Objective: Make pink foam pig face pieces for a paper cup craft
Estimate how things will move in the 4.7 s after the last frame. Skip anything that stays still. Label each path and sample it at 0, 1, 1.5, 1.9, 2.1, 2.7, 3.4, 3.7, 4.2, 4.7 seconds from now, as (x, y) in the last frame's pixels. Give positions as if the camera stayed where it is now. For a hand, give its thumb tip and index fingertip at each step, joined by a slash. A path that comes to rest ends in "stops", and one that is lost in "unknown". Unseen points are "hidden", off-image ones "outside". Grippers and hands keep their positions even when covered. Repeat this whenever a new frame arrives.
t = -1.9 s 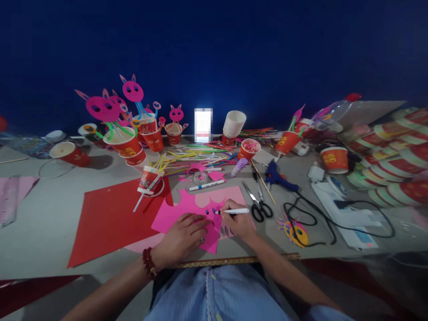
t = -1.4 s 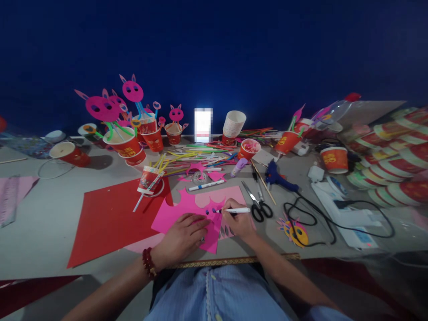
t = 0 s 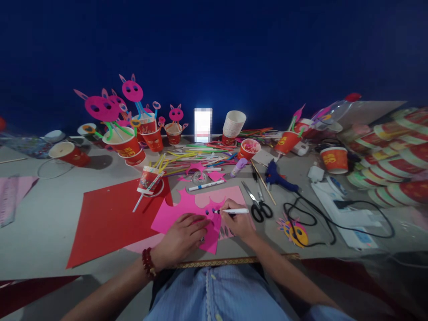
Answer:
white marker with black tip: (232, 211) (234, 211) (235, 211) (235, 211) (239, 211) (252, 214) (262, 254) (260, 280) (249, 303) outside
left hand: (204, 240)/(209, 234) (204, 239)/(209, 234) (203, 240)/(209, 234) (203, 240)/(209, 233) (204, 239)/(209, 234) (200, 236)/(206, 233) (215, 239)/(223, 235) (224, 264)/(215, 260) (213, 268)/(203, 273) (217, 276)/(208, 282)
right hand: (222, 210)/(223, 216) (223, 210)/(225, 216) (224, 210)/(224, 216) (223, 210)/(225, 216) (226, 208)/(227, 214) (235, 205)/(236, 209) (233, 237)/(233, 242) (229, 262)/(226, 263) (225, 272)/(236, 282) (229, 277)/(243, 278)

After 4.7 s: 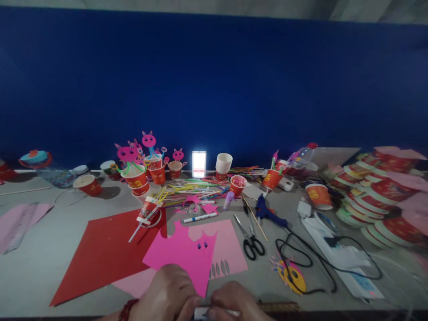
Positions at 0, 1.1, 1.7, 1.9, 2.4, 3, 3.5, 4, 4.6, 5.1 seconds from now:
white marker with black tip: (217, 313) hidden (196, 191) stops
bright pink foam sheet: (182, 253) (182, 253) (188, 267) (188, 263) (189, 266) (192, 266) (192, 266) (192, 266) (192, 266) (191, 257)
left hand: (196, 294)/(190, 311) (198, 191)/(197, 185) (192, 230)/(194, 233) (189, 228)/(193, 230) (197, 254)/(198, 237) (198, 254)/(197, 239) (198, 249)/(197, 238) (197, 248)/(196, 239) (197, 246)/(195, 239) (196, 243)/(195, 236)
right hand: (209, 304)/(227, 316) (236, 253)/(239, 265) (217, 233)/(213, 233) (211, 231)/(207, 233) (224, 234)/(215, 232) (222, 232)/(219, 234) (216, 227)/(215, 228) (216, 230)/(211, 229) (212, 235)/(209, 236) (213, 236)/(211, 237)

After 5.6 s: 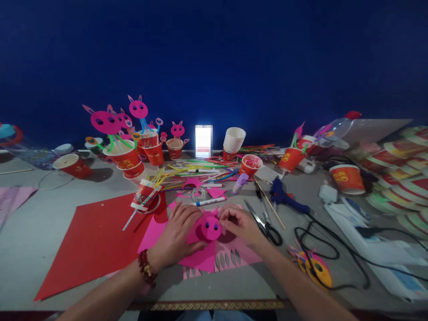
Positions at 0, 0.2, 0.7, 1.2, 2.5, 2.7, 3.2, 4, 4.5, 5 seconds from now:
pink foam pig face: (211, 228) (209, 231) (209, 232) (206, 227) (204, 224) (194, 213) (191, 216) (184, 223) stops
bright pink foam sheet: (194, 247) (194, 254) (194, 254) (194, 254) (194, 254) (194, 254) (194, 254) (180, 242) (190, 255) (190, 255)
small light pink foam ear piece: (218, 214) (217, 215) (217, 217) hidden hidden (221, 220) (230, 213) (260, 197) (247, 200) (240, 202)
left hand: (205, 241)/(205, 216) (205, 240)/(207, 219) (208, 244)/(207, 221) (205, 237)/(203, 216) (203, 233)/(202, 213) (193, 220)/(191, 202) (190, 223)/(190, 211) (212, 263)/(224, 245) (213, 208)/(218, 205) (220, 191)/(217, 194)
right hand: (221, 220)/(224, 224) (218, 223)/(222, 227) (217, 223)/(220, 225) (211, 240)/(216, 240) (213, 233)/(217, 237) (221, 219)/(224, 225) (230, 211)/(231, 217) (266, 192)/(259, 200) (248, 198)/(244, 208) (242, 201)/(243, 213)

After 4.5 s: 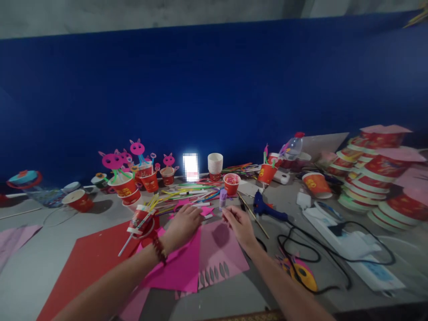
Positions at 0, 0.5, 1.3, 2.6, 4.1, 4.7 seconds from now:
thin pen with black grip: hidden hidden hidden (242, 205) (346, 274) (249, 268)
left hand: (199, 224)/(204, 222) (205, 209)/(204, 212) (201, 209)/(205, 205) (214, 277)/(223, 257) (195, 281)/(189, 291) (209, 276)/(223, 263)
right hand: (223, 209)/(224, 219) (218, 212)/(222, 224) (221, 210)/(223, 221) (244, 213)/(243, 209) (296, 249)/(285, 256) (235, 264)/(234, 263)

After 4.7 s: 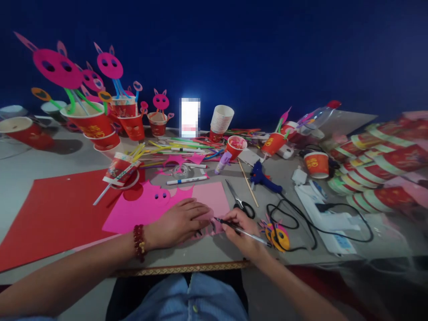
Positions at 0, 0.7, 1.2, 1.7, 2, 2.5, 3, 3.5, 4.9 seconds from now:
right hand: (227, 226)/(226, 225) (230, 223)/(230, 231) (229, 222)/(229, 230) (229, 222)/(228, 230) (229, 223)/(228, 230) (229, 224)/(229, 233) (230, 227)/(230, 236) (231, 227)/(233, 237) (230, 222)/(230, 228)

